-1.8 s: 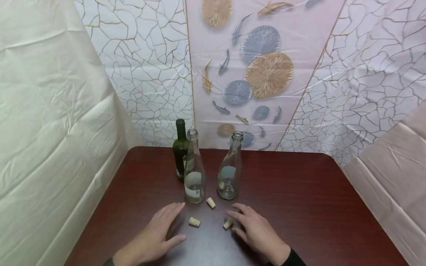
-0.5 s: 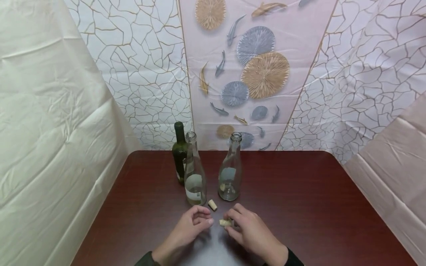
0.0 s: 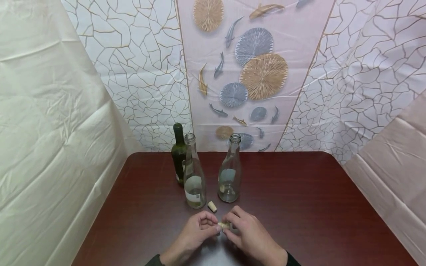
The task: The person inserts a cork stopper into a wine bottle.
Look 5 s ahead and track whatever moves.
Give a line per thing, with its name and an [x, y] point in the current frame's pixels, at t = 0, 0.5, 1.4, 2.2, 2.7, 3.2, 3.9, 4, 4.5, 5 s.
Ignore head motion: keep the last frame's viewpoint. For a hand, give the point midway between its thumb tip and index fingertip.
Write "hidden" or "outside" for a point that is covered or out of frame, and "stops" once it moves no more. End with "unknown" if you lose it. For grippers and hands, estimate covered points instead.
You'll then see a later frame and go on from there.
tan cork stopper: [224, 225] [223, 223] [223, 220] [223, 221] [231, 215] [233, 218] [237, 220] [238, 219] [239, 217] [241, 217]
clear glass wine bottle: [230, 173] [230, 173] [230, 173] [230, 173] [230, 173] [230, 173] [232, 172] [232, 172] [232, 173] [235, 181]
left hand: [224, 223] [222, 222] [222, 219] [223, 220] [229, 198] [236, 152] [239, 148] [239, 148] [240, 150] [242, 156]
right hand: [226, 226] [225, 223] [233, 213] [231, 216] [238, 212] [241, 214] [245, 215] [245, 216] [247, 213] [248, 211]

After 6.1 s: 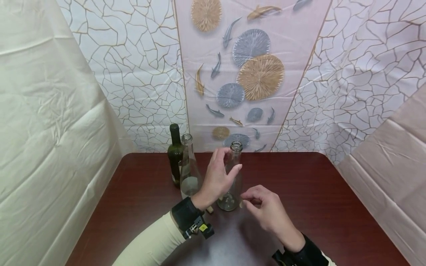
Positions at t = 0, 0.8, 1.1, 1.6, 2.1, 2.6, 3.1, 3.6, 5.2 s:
tan cork stopper: [242, 203] [243, 192] [245, 183] [246, 167] [245, 154] [242, 143] [236, 139] stops
right hand: [246, 200] [247, 189] [248, 179] [250, 163] [249, 150] [246, 139] [239, 136] [237, 141] [236, 135]

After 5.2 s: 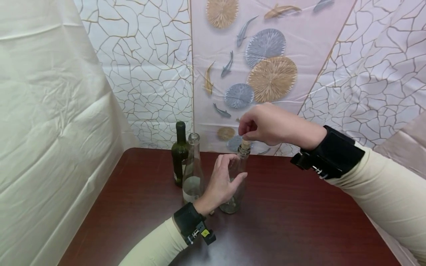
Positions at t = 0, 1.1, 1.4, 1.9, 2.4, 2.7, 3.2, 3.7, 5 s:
tan cork stopper: [246, 143] [247, 146] [247, 146] [246, 146] [247, 145] [250, 144] [262, 140] [269, 139] [268, 140]
clear glass wine bottle: [236, 185] [236, 185] [236, 185] [236, 185] [237, 184] [239, 183] [249, 179] [255, 177] [252, 177]
left hand: [246, 166] [247, 166] [247, 166] [247, 167] [247, 165] [250, 165] [258, 163] [268, 162] [201, 214]
right hand: [247, 138] [249, 144] [250, 144] [250, 142] [254, 154] [249, 166] [256, 176] [262, 181] [246, 204]

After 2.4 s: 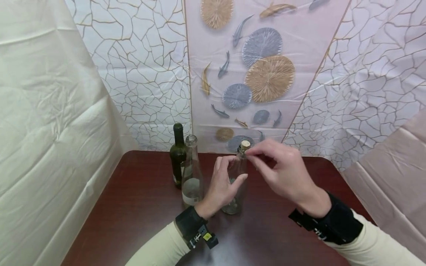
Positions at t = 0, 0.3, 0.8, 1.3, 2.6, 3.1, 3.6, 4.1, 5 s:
tan cork stopper: [245, 146] [248, 144] [261, 141] [268, 139] stops
clear glass wine bottle: [236, 185] [238, 185] [248, 180] [254, 178] [251, 178] stops
left hand: [246, 166] [249, 166] [257, 163] [267, 162] [201, 216] [197, 216] [194, 216] stops
right hand: [251, 155] [246, 168] [254, 177] [261, 182] [246, 206] [244, 210] [240, 210] [220, 205] [209, 206]

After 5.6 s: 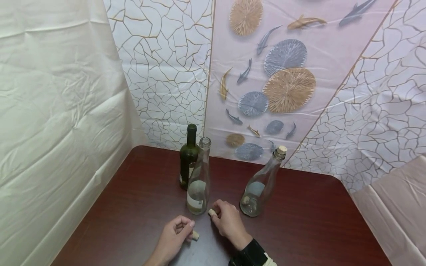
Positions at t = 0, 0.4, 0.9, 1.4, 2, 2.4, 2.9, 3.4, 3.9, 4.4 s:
tan cork stopper: [212, 214] [213, 215] [214, 216] [202, 227] [201, 227] [200, 227] [203, 231] [205, 234] [205, 236] [209, 233]
left hand: [198, 221] [198, 221] [200, 222] [203, 226] [204, 227] [203, 226] [205, 232] [207, 236] [207, 237] [207, 233]
right hand: [216, 211] [218, 211] [218, 214] [207, 225] [207, 228] [209, 225] [209, 227] [207, 230] [207, 233] [209, 229]

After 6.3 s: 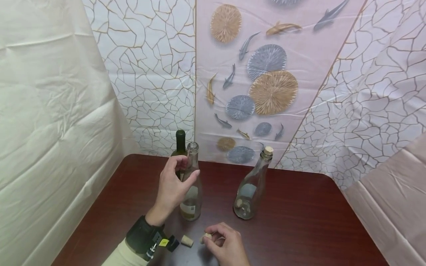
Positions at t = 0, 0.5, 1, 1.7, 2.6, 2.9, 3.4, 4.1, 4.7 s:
tan cork stopper: [206, 238] [206, 230] [206, 204] [203, 182] [204, 160] [203, 152] [201, 143] [192, 142] [191, 144]
right hand: [208, 234] [209, 226] [208, 200] [206, 179] [208, 155] [206, 146] [203, 138] [193, 135] [192, 139]

